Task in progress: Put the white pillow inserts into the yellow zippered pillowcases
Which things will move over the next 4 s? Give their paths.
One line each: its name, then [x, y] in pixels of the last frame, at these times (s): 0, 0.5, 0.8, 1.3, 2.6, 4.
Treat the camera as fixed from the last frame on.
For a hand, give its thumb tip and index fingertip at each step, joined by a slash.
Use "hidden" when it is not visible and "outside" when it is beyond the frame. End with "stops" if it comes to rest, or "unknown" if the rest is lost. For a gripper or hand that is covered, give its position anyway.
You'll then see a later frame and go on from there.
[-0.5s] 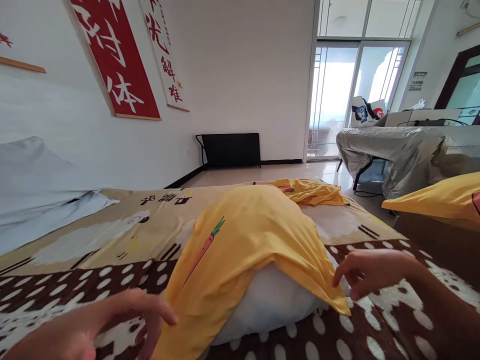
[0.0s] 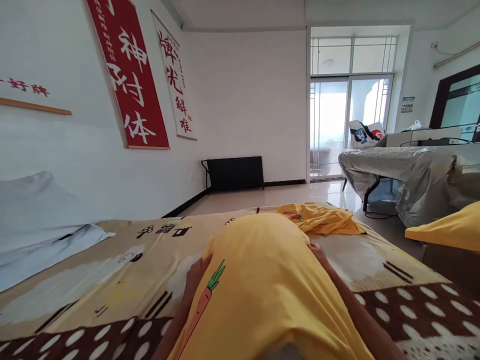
yellow cartoon-print pillowcase: [263, 285] [260, 285] [261, 278] [260, 274] [262, 269] [255, 261]
left hand: [214, 254]/[210, 267] [209, 262]/[204, 274] [210, 254]/[206, 241] [229, 256]/[228, 263] [216, 250]/[219, 255] [239, 287]/[243, 272]
right hand: [295, 238]/[296, 248] [314, 250]/[318, 260] [310, 243]/[306, 236] [298, 240]/[297, 244] [301, 240]/[300, 243] [301, 262]/[291, 268]

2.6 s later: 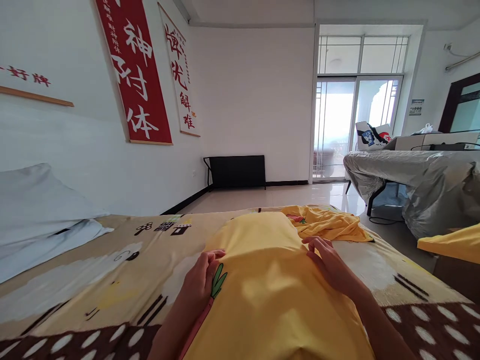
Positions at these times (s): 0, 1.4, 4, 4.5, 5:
yellow cartoon-print pillowcase: [266, 285] [259, 275] [256, 274] [262, 264] [258, 266]
left hand: [216, 259]/[218, 264] [240, 305]/[244, 286] [231, 350]/[253, 328] [158, 305]/[171, 296] unknown
right hand: [310, 251]/[307, 255] [310, 278]/[298, 283] [326, 336]/[310, 325] [378, 262]/[366, 258] [392, 248]/[385, 239]

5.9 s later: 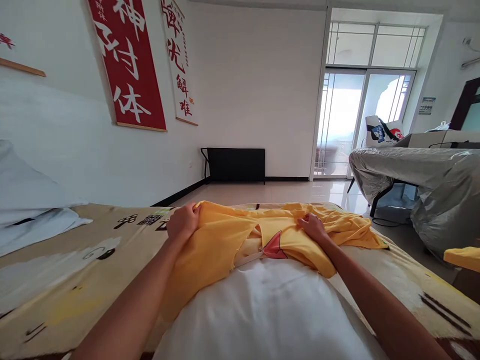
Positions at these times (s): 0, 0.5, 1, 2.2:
white pillow insert: [269, 312] [269, 312] [264, 251] outside
right hand: [300, 219]/[301, 221] [363, 328]/[339, 280] [381, 246]/[363, 236] [369, 310]/[356, 328]

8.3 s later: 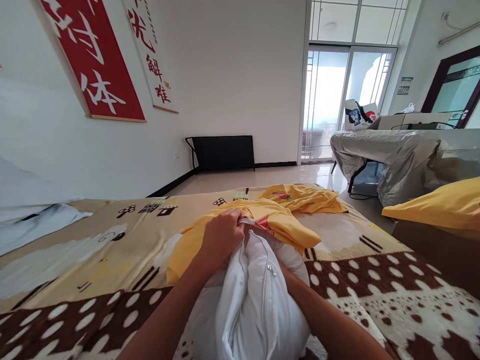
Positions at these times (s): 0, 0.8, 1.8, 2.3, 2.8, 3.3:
white pillow insert: [253, 295] [255, 296] [255, 264] [255, 262] [263, 261] [260, 252]
yellow cartoon-print pillowcase: [244, 215] [244, 215] [244, 215] [258, 212] [257, 221] [249, 212]
left hand: [240, 221]/[240, 227] [247, 261]/[244, 250] [220, 222]/[229, 217] [223, 231]/[221, 235] [232, 227]/[225, 241] [218, 238]/[212, 232]

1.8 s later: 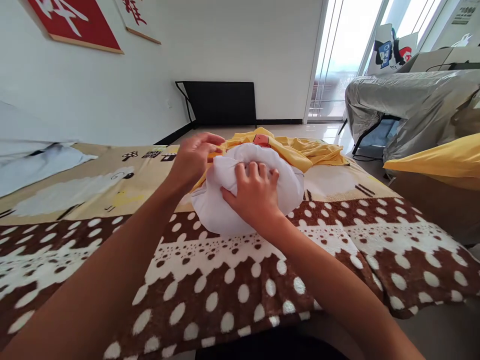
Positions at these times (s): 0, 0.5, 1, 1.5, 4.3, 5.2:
white pillow insert: [249, 188] [250, 187] [257, 190] [255, 183] [288, 185] [275, 158]
yellow cartoon-print pillowcase: [251, 142] [253, 142] [251, 141] [243, 139] [220, 196] [265, 226]
left hand: [212, 146]/[222, 144] [218, 163]/[217, 167] [226, 154]/[220, 167] [213, 167]/[207, 163] [297, 167]/[297, 168] [213, 147]/[178, 162]
right hand: [225, 186]/[238, 167] [233, 182]/[248, 165] [234, 181]/[248, 171] [253, 148]/[266, 137] [317, 172]/[315, 162] [333, 145]/[347, 161]

